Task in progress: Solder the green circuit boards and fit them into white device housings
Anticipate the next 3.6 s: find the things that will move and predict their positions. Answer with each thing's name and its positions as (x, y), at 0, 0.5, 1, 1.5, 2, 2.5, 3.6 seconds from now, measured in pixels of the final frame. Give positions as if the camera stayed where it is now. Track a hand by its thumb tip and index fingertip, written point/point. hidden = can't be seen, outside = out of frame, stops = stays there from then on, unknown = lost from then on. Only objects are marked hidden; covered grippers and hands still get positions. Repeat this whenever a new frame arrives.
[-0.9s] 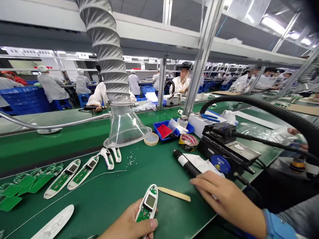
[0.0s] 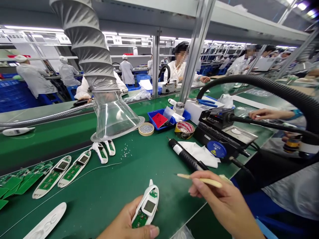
white device housing with green circuit board: (146, 208) (146, 208) (147, 208) (147, 208) (146, 206) (143, 205) (138, 202)
pointed bamboo stick: (200, 179) (202, 213) (192, 208) (191, 222) (186, 226) (191, 193) (171, 177)
left hand: (156, 226)/(154, 201) (159, 224)/(159, 204) (159, 225)/(158, 201) (161, 222)/(159, 202) (161, 222)/(157, 203) (158, 218)/(152, 204) (151, 209)/(151, 195)
right hand: (193, 178)/(187, 179) (178, 205)/(170, 202) (170, 202)/(161, 200) (168, 207)/(160, 204) (167, 206)/(159, 203) (175, 186)/(168, 180) (172, 169)/(167, 165)

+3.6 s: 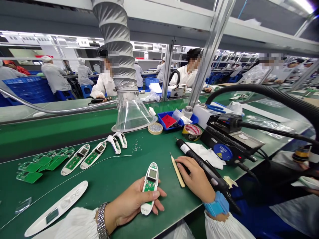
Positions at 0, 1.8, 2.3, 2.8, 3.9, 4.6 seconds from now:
white device housing with green circuit board: (150, 187) hidden hidden hidden (169, 155) (170, 156)
right hand: (179, 164)/(175, 161) (185, 167)/(182, 161) unknown

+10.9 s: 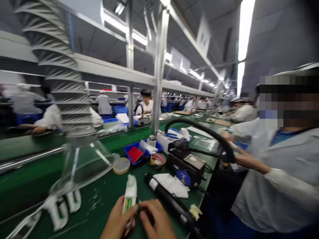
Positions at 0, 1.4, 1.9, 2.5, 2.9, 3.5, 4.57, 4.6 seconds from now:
left hand: (139, 200)/(135, 203) (135, 196)/(134, 203) (136, 197)/(134, 205) (135, 199)/(132, 207) (136, 199)/(133, 207) (135, 201)/(131, 209) (136, 200)/(134, 209) (136, 200)/(134, 209)
right hand: (143, 213)/(139, 207) (136, 206)/(136, 213) (137, 203)/(137, 214) (137, 203)/(136, 214) (139, 203)/(138, 214) (139, 204)/(137, 215) (137, 206)/(135, 215) (137, 207)/(135, 214)

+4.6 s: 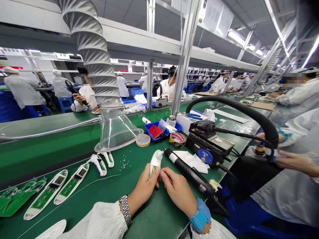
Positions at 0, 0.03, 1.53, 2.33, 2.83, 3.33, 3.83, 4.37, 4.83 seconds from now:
right hand: (161, 172)/(158, 177) (161, 172)/(158, 177) (161, 169)/(159, 178) (166, 179)/(161, 173) (160, 192)/(155, 190) (161, 194)/(155, 190) (161, 193)/(154, 187) (161, 193)/(155, 188) (164, 191)/(163, 193)

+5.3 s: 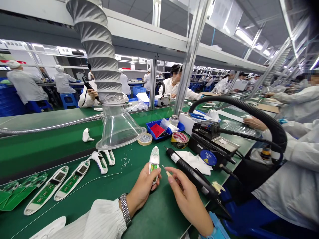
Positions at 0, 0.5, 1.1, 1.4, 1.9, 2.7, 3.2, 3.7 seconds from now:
pointed bamboo stick: (172, 179) (172, 181) (173, 179) (173, 179) (174, 180) (167, 191) (172, 196) (178, 201)
left hand: (162, 166)/(158, 169) (163, 166)/(160, 170) (162, 167)/(159, 172) (161, 168)/(158, 172) (162, 169)/(158, 173) (167, 172)/(163, 171) unknown
right hand: (171, 177)/(166, 169) (165, 175)/(160, 169) (166, 174)/(160, 170) (165, 174)/(160, 169) (166, 174)/(160, 170) (166, 187)/(161, 181) unknown

